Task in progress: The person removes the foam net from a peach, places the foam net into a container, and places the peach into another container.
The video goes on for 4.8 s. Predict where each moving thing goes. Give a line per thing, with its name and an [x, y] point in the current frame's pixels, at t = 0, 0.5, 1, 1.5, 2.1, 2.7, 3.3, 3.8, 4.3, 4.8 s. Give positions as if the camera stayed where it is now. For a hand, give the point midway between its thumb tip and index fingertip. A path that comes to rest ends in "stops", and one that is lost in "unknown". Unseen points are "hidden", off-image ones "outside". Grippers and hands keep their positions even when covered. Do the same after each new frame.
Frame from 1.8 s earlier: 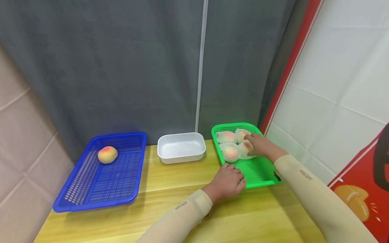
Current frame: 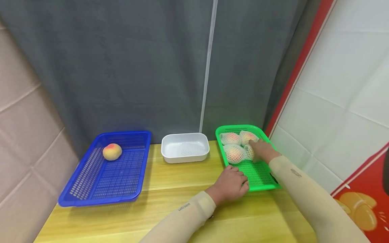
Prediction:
yellow-pink peach: [250, 152] [253, 148] [258, 144] [255, 146] [245, 152] [215, 161] [194, 172] [187, 178] [186, 190] [185, 192]
white foam net: [249, 153] [252, 148] [256, 144] [253, 146] [243, 152] [212, 161] [191, 173] [184, 178] [183, 190] [183, 193]
left hand: [247, 185] [247, 185] [247, 184] [247, 184] [230, 174] [192, 166] [173, 166] [170, 164] [171, 166] [173, 167]
right hand: [254, 154] [258, 146] [264, 146] [261, 147] [248, 153] [217, 164] [196, 175] [189, 181] [186, 192] [184, 196]

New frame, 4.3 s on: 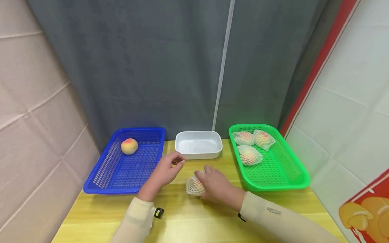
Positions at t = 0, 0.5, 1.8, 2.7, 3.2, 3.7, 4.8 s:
yellow-pink peach: [198, 186] [197, 188] [200, 185] [202, 185] [201, 185] [203, 178] [206, 165]
white foam net: [195, 186] [195, 189] [200, 186] [199, 186] [199, 186] [200, 178] [203, 166]
left hand: [184, 162] [186, 163] [186, 164] [185, 165] [186, 166] [184, 166] [191, 167]
right hand: [198, 188] [196, 192] [210, 171] [201, 185] [200, 185] [202, 179] [204, 167]

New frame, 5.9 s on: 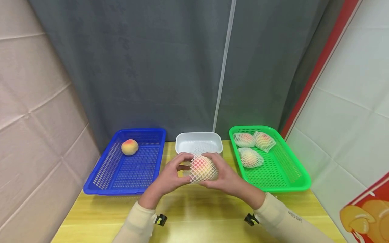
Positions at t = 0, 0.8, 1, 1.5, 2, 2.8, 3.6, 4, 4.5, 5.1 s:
yellow-pink peach: [204, 169] [201, 170] [201, 170] [199, 169] [197, 168] [192, 168] [184, 165] stops
white foam net: [202, 169] [203, 170] [203, 170] [202, 169] [203, 169] [208, 170] [206, 140] [203, 133] [197, 133] [189, 136]
left hand: [194, 170] [196, 171] [196, 171] [196, 171] [195, 169] [196, 167] [186, 163] stops
right hand: [200, 171] [198, 172] [198, 173] [198, 173] [201, 171] [210, 175] [212, 140] [208, 133] [201, 132] [193, 134]

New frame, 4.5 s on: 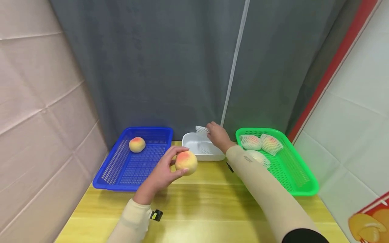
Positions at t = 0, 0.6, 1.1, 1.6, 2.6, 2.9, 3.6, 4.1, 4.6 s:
yellow-pink peach: [186, 163] [187, 162] [185, 163] [184, 163] [185, 165] [185, 164] [186, 169] [181, 169] [164, 152]
white foam net: [202, 132] [194, 135] [193, 146] [194, 146] [199, 146] stops
left hand: [188, 161] [188, 161] [187, 162] [185, 161] [186, 163] [187, 163] [187, 167] [182, 169] [164, 151]
right hand: [207, 132] [199, 135] [193, 150] [195, 151] [202, 146] [208, 156] [223, 190] [225, 199] [225, 201]

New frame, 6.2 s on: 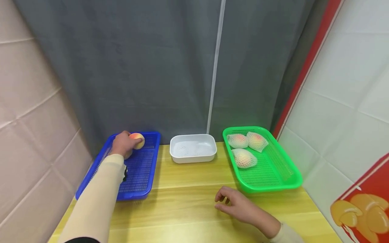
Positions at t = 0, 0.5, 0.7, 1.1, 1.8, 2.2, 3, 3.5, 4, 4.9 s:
yellow-pink peach: [137, 141] [140, 146] [141, 147] [140, 149] stops
left hand: [134, 139] [137, 144] [138, 145] [138, 147] [138, 148] [147, 137] [189, 180] [193, 193] [203, 188] [250, 181]
right hand: [216, 206] [216, 207] [215, 208] [216, 209] [215, 211] [214, 210] [212, 207] [212, 205] [225, 189] [257, 170]

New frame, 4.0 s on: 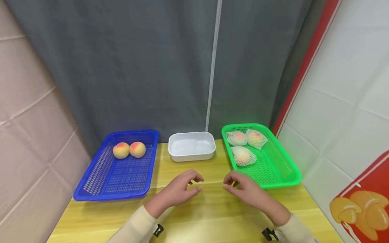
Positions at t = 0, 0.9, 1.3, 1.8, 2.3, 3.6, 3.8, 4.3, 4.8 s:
left hand: [202, 186] [248, 179] [253, 182] [252, 183] [251, 183] [251, 183] [252, 183] [252, 182] [226, 171]
right hand: [223, 187] [255, 168] [254, 161] [243, 152] [234, 158] [233, 158] [238, 154] [243, 149] [239, 153]

